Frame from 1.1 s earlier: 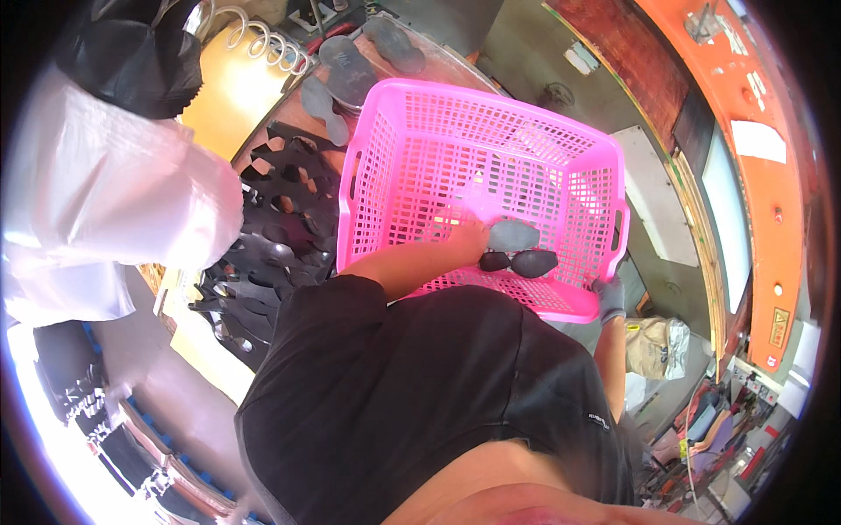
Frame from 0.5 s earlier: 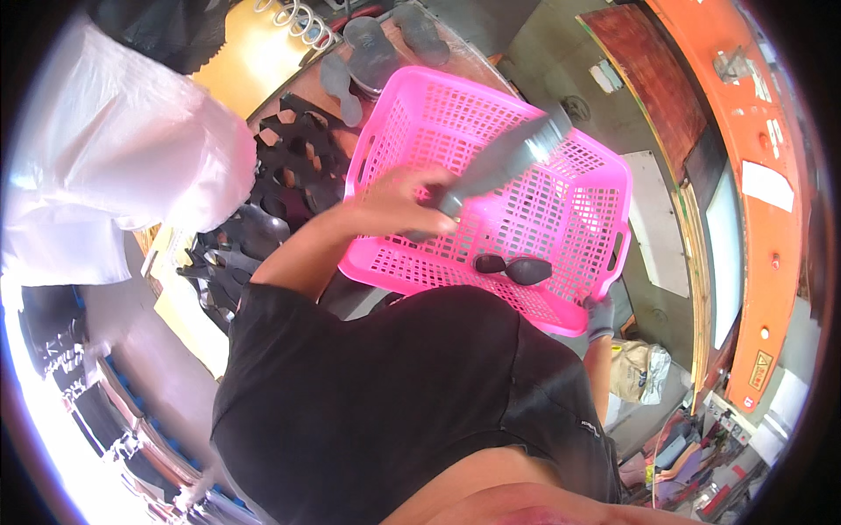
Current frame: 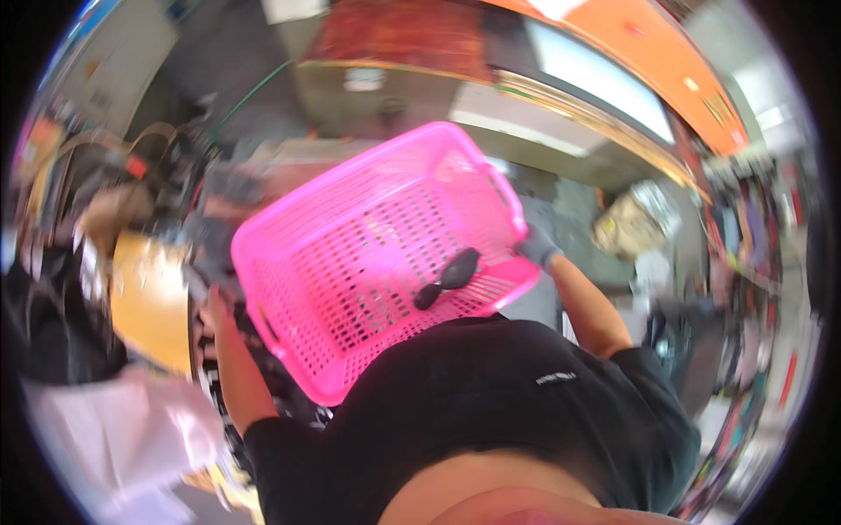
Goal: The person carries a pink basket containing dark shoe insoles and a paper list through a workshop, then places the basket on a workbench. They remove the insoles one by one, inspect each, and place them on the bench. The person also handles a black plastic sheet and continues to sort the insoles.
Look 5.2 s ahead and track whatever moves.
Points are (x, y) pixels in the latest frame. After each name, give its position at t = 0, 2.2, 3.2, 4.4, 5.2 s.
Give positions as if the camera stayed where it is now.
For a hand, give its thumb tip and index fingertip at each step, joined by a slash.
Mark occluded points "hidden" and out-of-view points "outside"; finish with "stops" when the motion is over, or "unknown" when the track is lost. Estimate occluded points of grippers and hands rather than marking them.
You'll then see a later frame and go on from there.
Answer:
pink plastic basket: (384, 260) (377, 288) (384, 260) (439, 233) (437, 234)
dark gray insole: (449, 277) (449, 277) (435, 257) (425, 239) (397, 258)
left hand: (213, 283)/(217, 291) (265, 239)/(248, 218) (430, 270)/(438, 273) (396, 270)/(438, 261) (366, 274)/(411, 277)
right hand: (515, 248)/(514, 231) (514, 240)/(510, 230) (508, 237)/(505, 221) (563, 261)/(560, 248) (566, 261)/(562, 246)

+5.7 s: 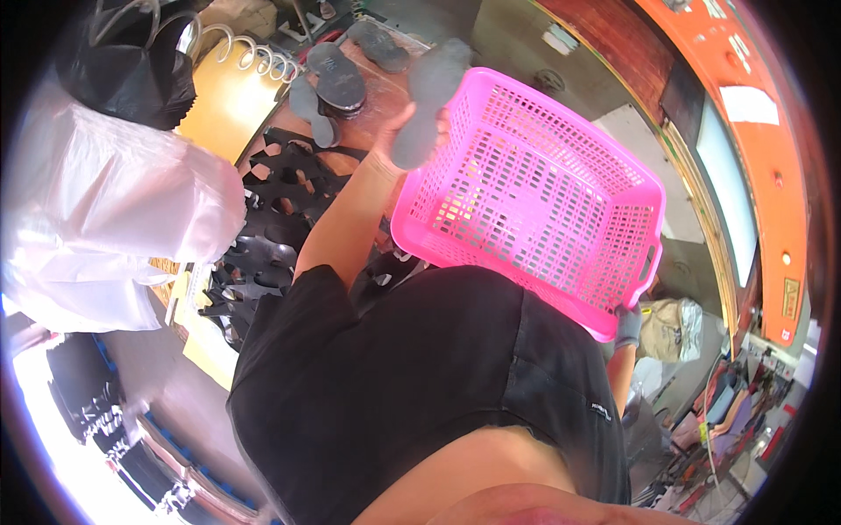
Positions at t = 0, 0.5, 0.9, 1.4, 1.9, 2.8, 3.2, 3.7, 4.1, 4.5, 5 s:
pink plastic basket: (526, 206) (532, 208) (535, 210) (538, 208) (536, 206) (566, 179) (766, 164) hidden hidden hidden hidden
dark gray insole: (430, 98) (406, 132) (406, 135) (404, 137) (387, 106) (356, 95) (394, 67) (641, 57) (718, 68) (732, 89) (730, 111)
left hand: (408, 104)/(449, 115) (398, 127)/(413, 131) (397, 135)/(409, 142) (397, 136)/(408, 144) (386, 131)/(394, 121) (360, 140)/(366, 120) (388, 119)/(396, 97) (620, 102)/(619, 82) (712, 103)/(701, 77) (723, 120)/(709, 95) (718, 140)/(705, 111)
right hand: (618, 307)/(621, 291) (623, 307)/(627, 291) (626, 309)/(629, 296) (627, 310)/(632, 293) (626, 305)/(629, 289) (647, 322)/(659, 308) (758, 357)/(763, 348) unknown

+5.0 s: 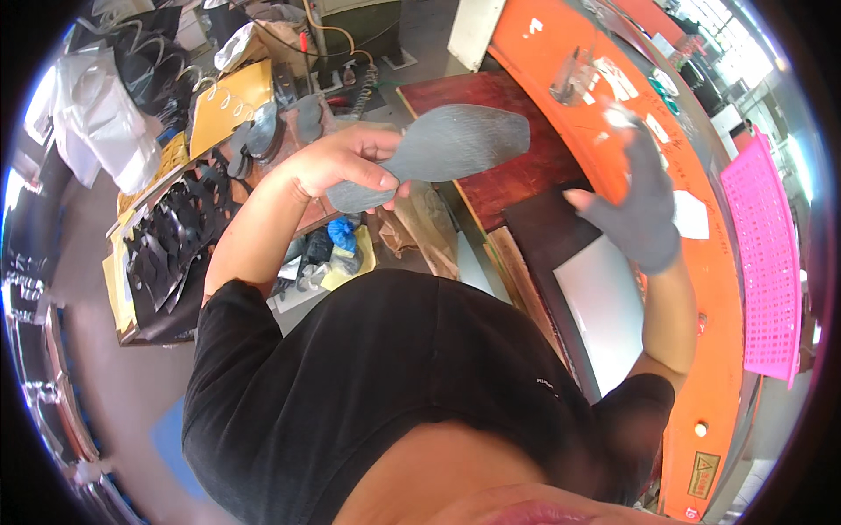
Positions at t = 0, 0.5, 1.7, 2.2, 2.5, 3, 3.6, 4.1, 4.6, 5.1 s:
dark gray insole: (436, 152) (285, 124) (172, 168) (201, 105) (217, 70) (233, 60) (256, 58) (257, 59) (250, 70) (262, 81)
left hand: (388, 187)/(421, 166) (263, 140)/(288, 140) (163, 170)/(181, 185) (193, 125)/(220, 125) (216, 102)/(246, 90) (234, 93)/(272, 73) (251, 82)/(283, 74) (246, 80)/(279, 76) (241, 84)/(272, 85) (246, 88)/(275, 94)
right hand: (577, 192)/(611, 119) (344, 137)/(328, 85) (210, 160)/(204, 125) (223, 91)/(245, 50) (241, 52)/(258, 10) (243, 40)/outside (280, 24)/outside (287, 21)/(312, 0) (278, 32)/(313, 8) (302, 52)/(334, 31)

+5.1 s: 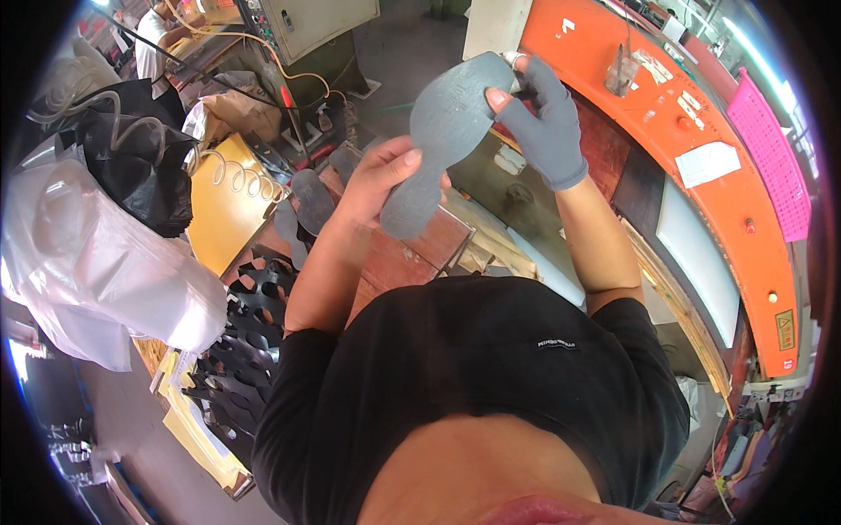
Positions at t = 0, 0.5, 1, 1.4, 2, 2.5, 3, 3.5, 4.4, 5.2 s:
dark gray insole: (288, 230) (288, 230) (288, 230) (288, 230) (288, 230) (283, 236) (331, 207) (388, 182) (349, 274) (357, 274)
dark gray insole: (444, 138) (436, 145) (360, 238) (367, 217) (337, 237) stops
left hand: (414, 151)/(442, 153) (411, 157)/(433, 165) (386, 236)/(398, 244) (390, 222)/(399, 226) (323, 254)/(292, 250) (306, 268)/(285, 265) (334, 262)/(312, 236) (359, 238)/(347, 201) (370, 305)/(350, 296) (318, 256)/(298, 257)
right hand: (491, 95)/(504, 66) (489, 122)/(504, 89) (490, 234)/(492, 217) (481, 250)/(482, 232) (479, 262)/(483, 245) (469, 243)/(468, 230) (393, 184)/(388, 152) (443, 181)/(446, 125) (482, 241)/(486, 224) (477, 251)/(481, 233)

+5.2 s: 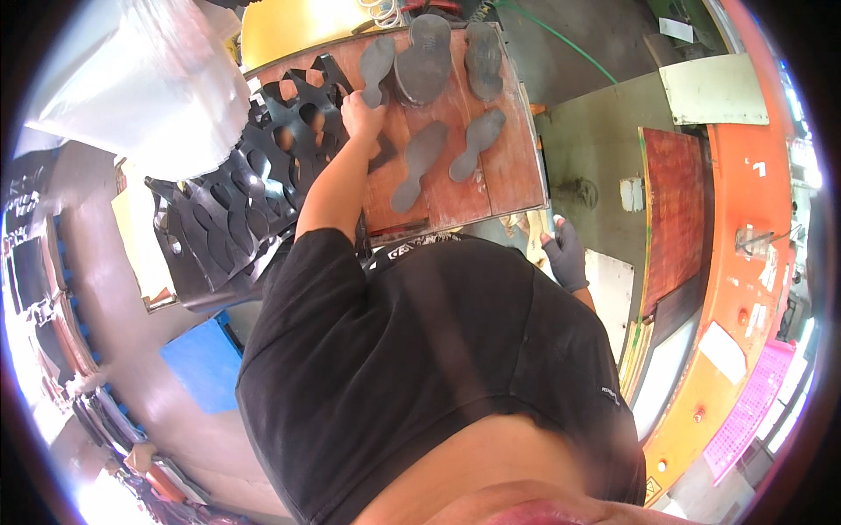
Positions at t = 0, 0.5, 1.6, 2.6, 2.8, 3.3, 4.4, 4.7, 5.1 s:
dark gray insole: (374, 68) (392, 127) (606, 231) (471, 142) (455, 145) (426, 150) (489, 128) stops
left hand: (385, 107)/(361, 94) (396, 145)/(384, 108) (478, 175)/(523, 145) (456, 175)/(445, 152) (439, 181)/(430, 157) (415, 195)/(403, 171) (481, 169)/(468, 156) (485, 174)/(470, 156) (401, 110)/(378, 100)
right hand: (543, 236)/(555, 220) (555, 178)/(564, 148) (612, 217)/(653, 174) (544, 215)/(556, 195) (552, 226)/(564, 209) (538, 227)/(550, 211) (533, 243)/(545, 230) (535, 262)/(546, 253) (535, 255)/(546, 245)

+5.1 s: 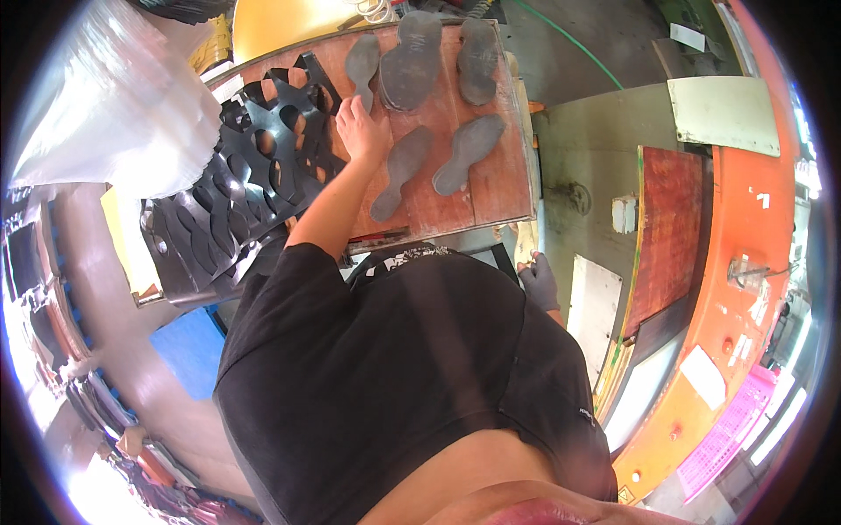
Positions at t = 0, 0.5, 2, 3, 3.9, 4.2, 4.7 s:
dark gray insole: (361, 70) (350, 70) (508, 191) (499, 190) (499, 188) (499, 189) (475, 229)
left hand: (386, 112)/(362, 101) (363, 104)/(341, 96) (437, 207)/(455, 175) (439, 214)/(454, 177) (443, 209)/(454, 170) (442, 215)/(457, 174) (443, 240)/(458, 216)
right hand: (519, 266)/(531, 255) (519, 251)/(531, 238) (585, 208)/(595, 175) (578, 201)/(569, 176) (570, 213)/(584, 178) (575, 207)/(582, 176) (488, 251)/(499, 202)

